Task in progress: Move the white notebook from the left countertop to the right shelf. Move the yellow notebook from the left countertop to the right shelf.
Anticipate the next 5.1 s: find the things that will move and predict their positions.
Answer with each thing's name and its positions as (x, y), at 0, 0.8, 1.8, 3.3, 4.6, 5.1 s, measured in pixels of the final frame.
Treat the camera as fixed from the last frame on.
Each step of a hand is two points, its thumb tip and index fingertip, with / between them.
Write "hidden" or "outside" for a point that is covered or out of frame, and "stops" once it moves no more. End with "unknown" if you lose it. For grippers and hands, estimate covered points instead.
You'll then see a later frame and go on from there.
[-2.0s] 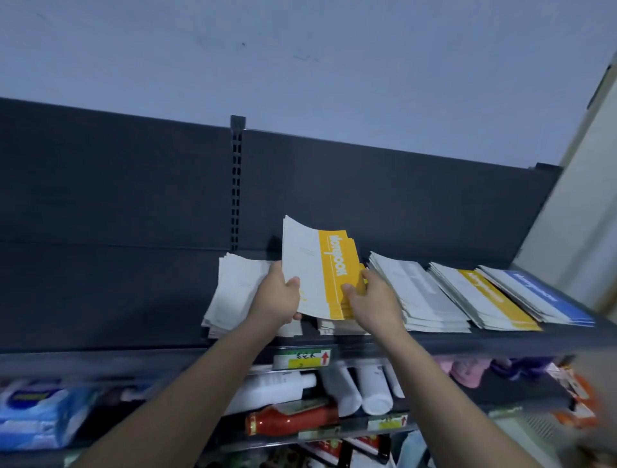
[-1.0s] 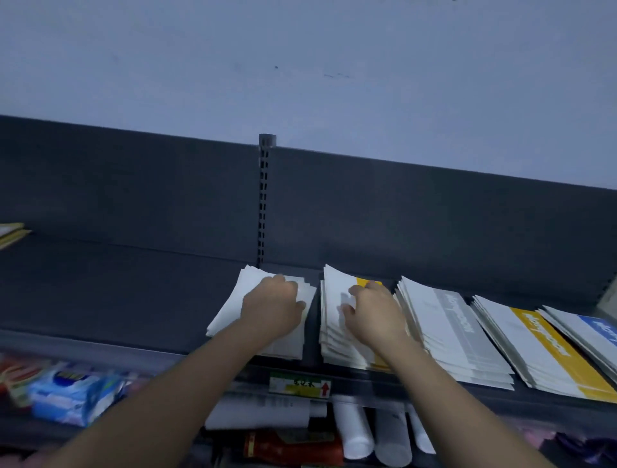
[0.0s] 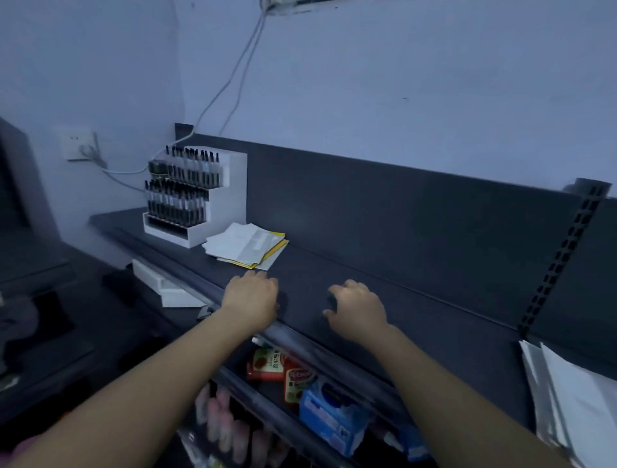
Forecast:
white and grey notebooks: (243, 242) (246, 240) (248, 237) (457, 316) (583, 413) (606, 412)
left hand: (278, 298)/(269, 284) (223, 248)/(216, 244) (229, 231)/(231, 231) (421, 304)/(433, 294) (573, 401)/(542, 386) (441, 331)/(426, 317)
right hand: (323, 306)/(331, 292) (254, 256)/(264, 257) (262, 238)/(269, 239) (503, 333)/(495, 314) outside (500, 349)/(506, 335)

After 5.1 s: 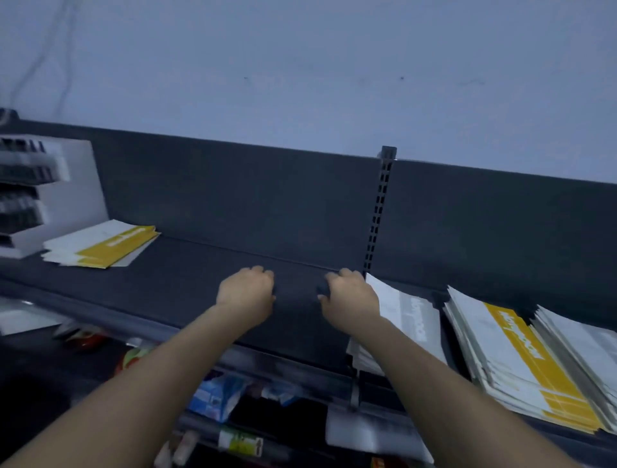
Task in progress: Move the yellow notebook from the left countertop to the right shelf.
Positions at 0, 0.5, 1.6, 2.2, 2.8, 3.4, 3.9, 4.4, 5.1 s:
yellow and white notebooks: (104, 242) (104, 242) (98, 241) (97, 243) (106, 232) (168, 243) (268, 269) (362, 279) (570, 323)
left hand: (275, 288)/(266, 278) (120, 279)/(116, 268) (88, 243)/(69, 236) (90, 251)/(69, 245) (79, 226)/(86, 228) (138, 235)/(150, 230) (237, 264)/(247, 256) (326, 271)/(344, 262) (525, 311)/(539, 302)
right hand: (319, 291)/(328, 280) (167, 285)/(181, 268) (119, 250)/(122, 250) (116, 247)/(120, 244) (123, 227)/(141, 236) (191, 248)/(194, 255) (293, 274)/(298, 278) (394, 290)/(400, 297) outside

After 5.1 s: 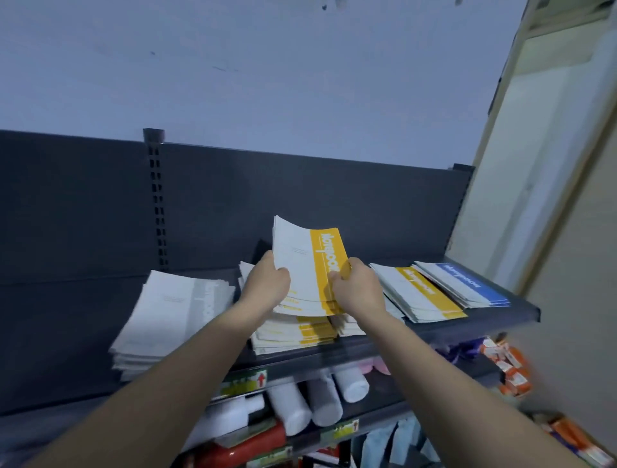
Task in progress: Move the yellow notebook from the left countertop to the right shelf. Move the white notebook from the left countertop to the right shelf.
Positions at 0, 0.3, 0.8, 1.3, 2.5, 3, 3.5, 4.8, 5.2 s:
yellow and white notebooks: (308, 268) (365, 268) (408, 278) (414, 290) hidden hidden hidden hidden hidden
left hand: (277, 268)/(289, 258) (341, 272)/(346, 268) (393, 280)/(394, 281) (404, 290)/(396, 291) (77, 370)/(59, 350) outside outside outside outside
right hand: (337, 267)/(346, 266) (393, 267)/(401, 264) (434, 276)/(437, 273) (432, 286)/(434, 286) (162, 341)/(153, 313) outside outside outside outside

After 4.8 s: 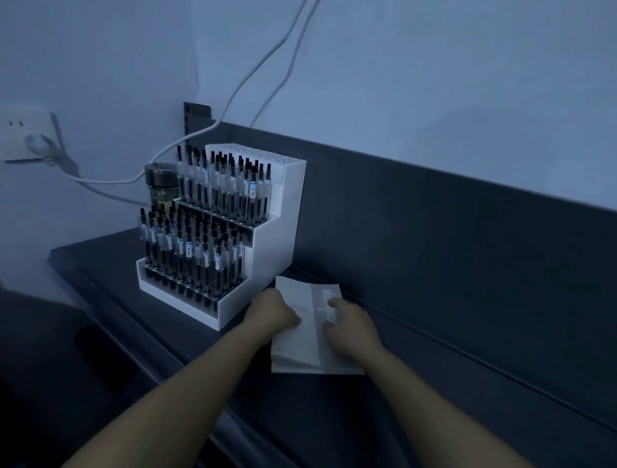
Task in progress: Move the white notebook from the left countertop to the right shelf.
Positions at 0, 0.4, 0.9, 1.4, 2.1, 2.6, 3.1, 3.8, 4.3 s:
white and grey notebooks: (308, 324) (313, 328) (315, 318) (425, 329) outside outside outside outside hidden
left hand: (296, 320)/(288, 311) (298, 306)/(291, 301) (295, 309)/(297, 284) (398, 319)/(397, 269) outside outside outside outside unknown
right hand: (326, 319)/(327, 297) (334, 323)/(338, 301) (337, 319)/(349, 305) (466, 345)/(465, 320) outside outside outside outside unknown

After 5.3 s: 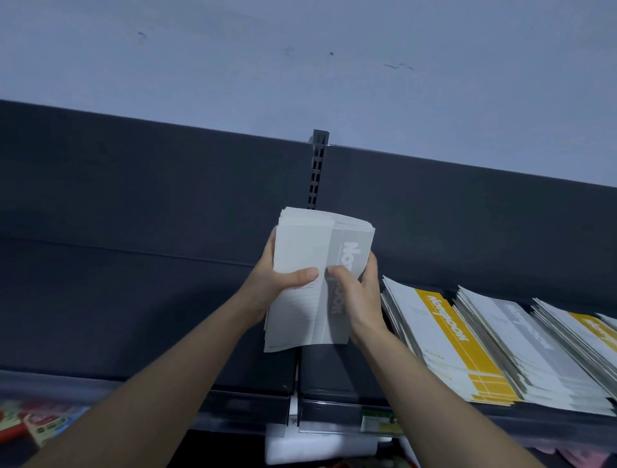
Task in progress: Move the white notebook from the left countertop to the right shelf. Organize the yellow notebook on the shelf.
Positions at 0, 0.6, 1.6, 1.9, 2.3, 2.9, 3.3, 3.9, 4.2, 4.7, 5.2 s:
stack of white and grey notebooks: (316, 280) (317, 276) (310, 278) (309, 276) (310, 274) (314, 268) (312, 272) (302, 312) (299, 320) (295, 322) (303, 323)
left hand: (319, 277)/(305, 233) (315, 293)/(302, 250) (307, 306)/(291, 255) (312, 280)/(299, 240) (314, 259)/(299, 229) (313, 277)/(297, 243) (303, 308)/(296, 273) (286, 274)/(280, 306) (287, 298)/(275, 315) (280, 297)/(264, 314) (350, 285)/(328, 273)
right hand: (330, 270)/(346, 242) (331, 278)/(341, 260) (272, 233)/(292, 200) (264, 232)/(287, 204) (367, 198)/(335, 220) (328, 240)/(341, 244) (315, 293)/(336, 274) (319, 305)/(328, 313) (317, 317)/(327, 332) (312, 318)/(336, 308) (407, 295)/(417, 288)

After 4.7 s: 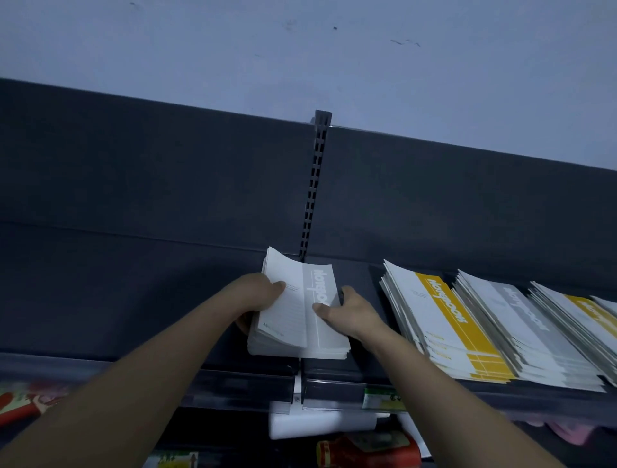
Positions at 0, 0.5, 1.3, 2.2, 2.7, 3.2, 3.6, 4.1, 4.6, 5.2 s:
stack of yellow and white notebooks: (442, 321) (442, 321) (483, 329) (527, 290) (548, 299) (542, 294) (513, 286) (490, 280) (464, 277) (450, 324)
left hand: (282, 281)/(266, 297) (353, 269)/(330, 257) (433, 309)/(412, 313) (461, 289)/(418, 248) (436, 287)/(426, 250) (454, 289)/(422, 250) (453, 291)/(417, 247) (437, 304)/(399, 263) (412, 283)/(390, 275) (379, 305)/(371, 311)
right hand: (314, 301)/(337, 291) (409, 278)/(418, 271) (439, 318)/(449, 307) (446, 284)/(469, 258) (428, 251)/(429, 203) (490, 228)/(509, 214) (446, 264)/(460, 249) (443, 287)/(453, 271) (432, 295)/(433, 282) (423, 328)/(431, 323)

